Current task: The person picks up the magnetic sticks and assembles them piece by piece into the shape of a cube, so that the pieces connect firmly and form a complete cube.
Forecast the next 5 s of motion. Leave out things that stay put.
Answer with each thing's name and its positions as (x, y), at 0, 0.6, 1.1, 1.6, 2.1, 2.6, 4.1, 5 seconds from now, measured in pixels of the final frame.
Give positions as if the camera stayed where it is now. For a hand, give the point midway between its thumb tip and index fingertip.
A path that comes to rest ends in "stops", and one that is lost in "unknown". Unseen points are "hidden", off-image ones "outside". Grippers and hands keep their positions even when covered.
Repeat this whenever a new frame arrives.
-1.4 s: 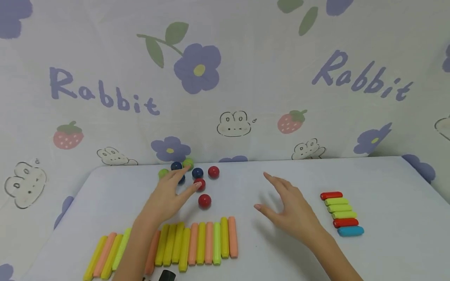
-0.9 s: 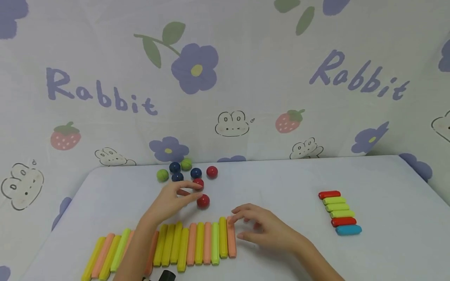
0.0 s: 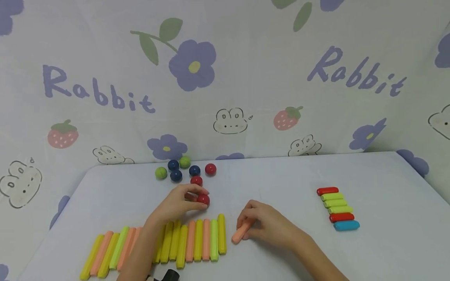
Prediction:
long salmon magnetic stick: (243, 229) (250, 208) (242, 190) (241, 191) (247, 195) (247, 189) (244, 186) (255, 181)
red magnetic ball: (202, 201) (203, 191) (216, 178) (221, 179) (236, 172) (250, 165) (268, 187) (276, 185)
red magnetic ball: (196, 182) hidden hidden hidden hidden (198, 184) (219, 179) (232, 175)
left hand: (213, 194) (213, 186) (224, 174) (229, 175) (214, 172) (207, 178) (227, 175) (225, 209)
right hand: (242, 224) (247, 201) (239, 185) (238, 187) (244, 187) (247, 180) (248, 182) (256, 180)

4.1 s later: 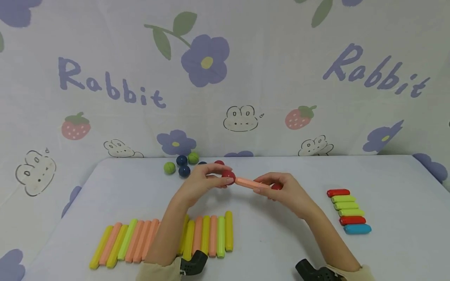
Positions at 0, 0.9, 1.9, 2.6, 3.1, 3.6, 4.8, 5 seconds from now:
long salmon magnetic stick: (252, 184) (263, 180) (266, 180) (266, 178) (267, 181) (281, 202) (287, 195) (287, 195)
red magnetic ball: (277, 187) (285, 185) (287, 185) (286, 186) (284, 199) (293, 224) (296, 219) (296, 219)
red magnetic ball: (228, 177) (241, 173) (244, 171) (244, 167) (248, 164) (267, 174) (277, 168) (278, 167)
long yellow magnetic stick: (229, 231) (229, 231) (240, 209) (233, 187) (230, 176) (245, 182) (253, 173) (254, 172)
red magnetic ball: (219, 164) (219, 164) (219, 164) (219, 164) (219, 164) (219, 164) (222, 170) (224, 172)
left hand: (235, 173) (232, 207) (236, 201) (234, 185) (231, 177) (244, 180) (229, 166) (232, 167)
right hand: (256, 181) (264, 179) (266, 178) (267, 176) (266, 178) (264, 172) (274, 165) (274, 165)

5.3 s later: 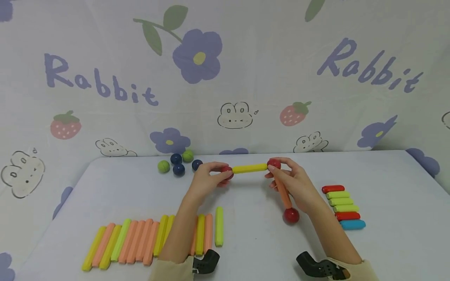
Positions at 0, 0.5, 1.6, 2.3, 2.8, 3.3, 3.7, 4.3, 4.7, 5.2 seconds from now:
long salmon magnetic stick: (283, 193) (283, 193) (279, 214) (280, 213) (280, 212) (280, 212) (280, 212) (280, 210) (282, 226) (285, 227)
red magnetic ball: (290, 216) (291, 217) (273, 242) (273, 240) (272, 240) (273, 239) (273, 239) (270, 236) (267, 248) (268, 248)
red magnetic ball: (274, 165) (275, 165) (284, 183) hidden hidden hidden hidden hidden (295, 207) (300, 209)
long yellow magnetic stick: (250, 169) (251, 169) (263, 176) (265, 174) (265, 174) (267, 174) (267, 173) (271, 172) (284, 188) (288, 188)
red magnetic ball: (226, 173) (227, 171) (241, 163) (245, 161) (245, 161) (246, 161) (246, 161) (251, 157) (270, 164) (275, 164)
long lime magnetic stick: (219, 226) (219, 226) (219, 226) (219, 226) (227, 218) (229, 212) (228, 190) (233, 168) (247, 169) (252, 170)
left hand: (233, 167) (234, 165) (237, 166) (228, 209) (230, 205) (231, 204) (229, 185) (233, 168) (245, 167) (242, 164)
right hand: (270, 161) (271, 162) (263, 176) (266, 175) (266, 176) (267, 175) (267, 175) (269, 173) (268, 168) (271, 162)

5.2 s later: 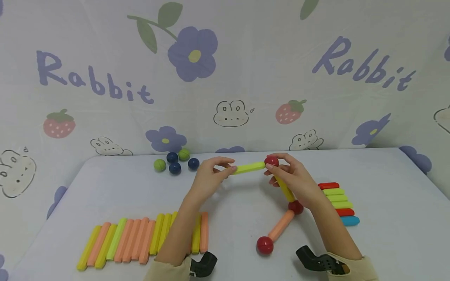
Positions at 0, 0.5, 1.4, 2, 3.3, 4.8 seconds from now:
long salmon magnetic stick: (281, 225) (280, 224) (281, 224) (280, 223) (280, 225) (267, 224)
red magnetic ball: (264, 245) (262, 243) (262, 243) (260, 240) (261, 243) (240, 225)
red magnetic ball: (296, 206) (296, 206) (296, 207) (296, 208) (297, 209) (294, 224)
long yellow magnetic stick: (284, 186) (285, 185) (286, 186) (287, 186) (286, 188) (288, 200)
red magnetic ball: (271, 162) (273, 161) (274, 161) (275, 160) (273, 162) (282, 177)
long lime magnetic stick: (248, 168) (249, 166) (249, 166) (251, 164) (250, 170) (260, 179)
dark blue magnetic ball: (193, 164) (193, 164) (218, 198) (240, 215) (227, 179) (237, 180)
left hand: (238, 163) (209, 156) (225, 180) (247, 211) (233, 170) (248, 217)
right hand: (268, 160) (269, 159) (270, 159) (272, 158) (270, 160) (280, 174)

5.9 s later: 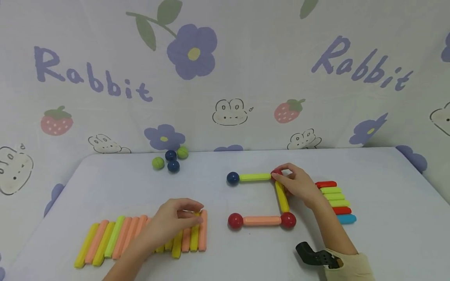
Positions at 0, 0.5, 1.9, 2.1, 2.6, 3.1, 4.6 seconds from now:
long salmon magnetic stick: (203, 230) (216, 237) (231, 196) (232, 196) (234, 198) stops
long yellow magnetic stick: (195, 233) (195, 233) (195, 233) (195, 233) (195, 233) (195, 233) (210, 238)
left hand: (210, 207) (229, 222) (234, 183) (234, 184) (236, 186) (230, 184) (223, 224)
right hand: (273, 171) (274, 171) (274, 171) (274, 171) (274, 171) (279, 169) (314, 178)

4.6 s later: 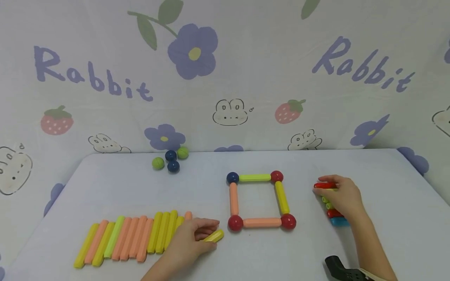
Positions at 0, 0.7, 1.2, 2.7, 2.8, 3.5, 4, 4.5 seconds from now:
long yellow magnetic stick: (210, 239) (211, 240) (212, 229) (241, 191) (242, 192) (245, 199) (250, 201) (250, 202)
short red magnetic stick: (325, 186) (320, 182) (315, 178) (267, 187) (267, 187) (267, 178) stops
left hand: (223, 225) (224, 225) (226, 208) (249, 185) (250, 186) (253, 187) (257, 188) (244, 180)
right hand: (314, 179) (311, 178) (306, 174) (264, 184) (263, 185) (269, 171) stops

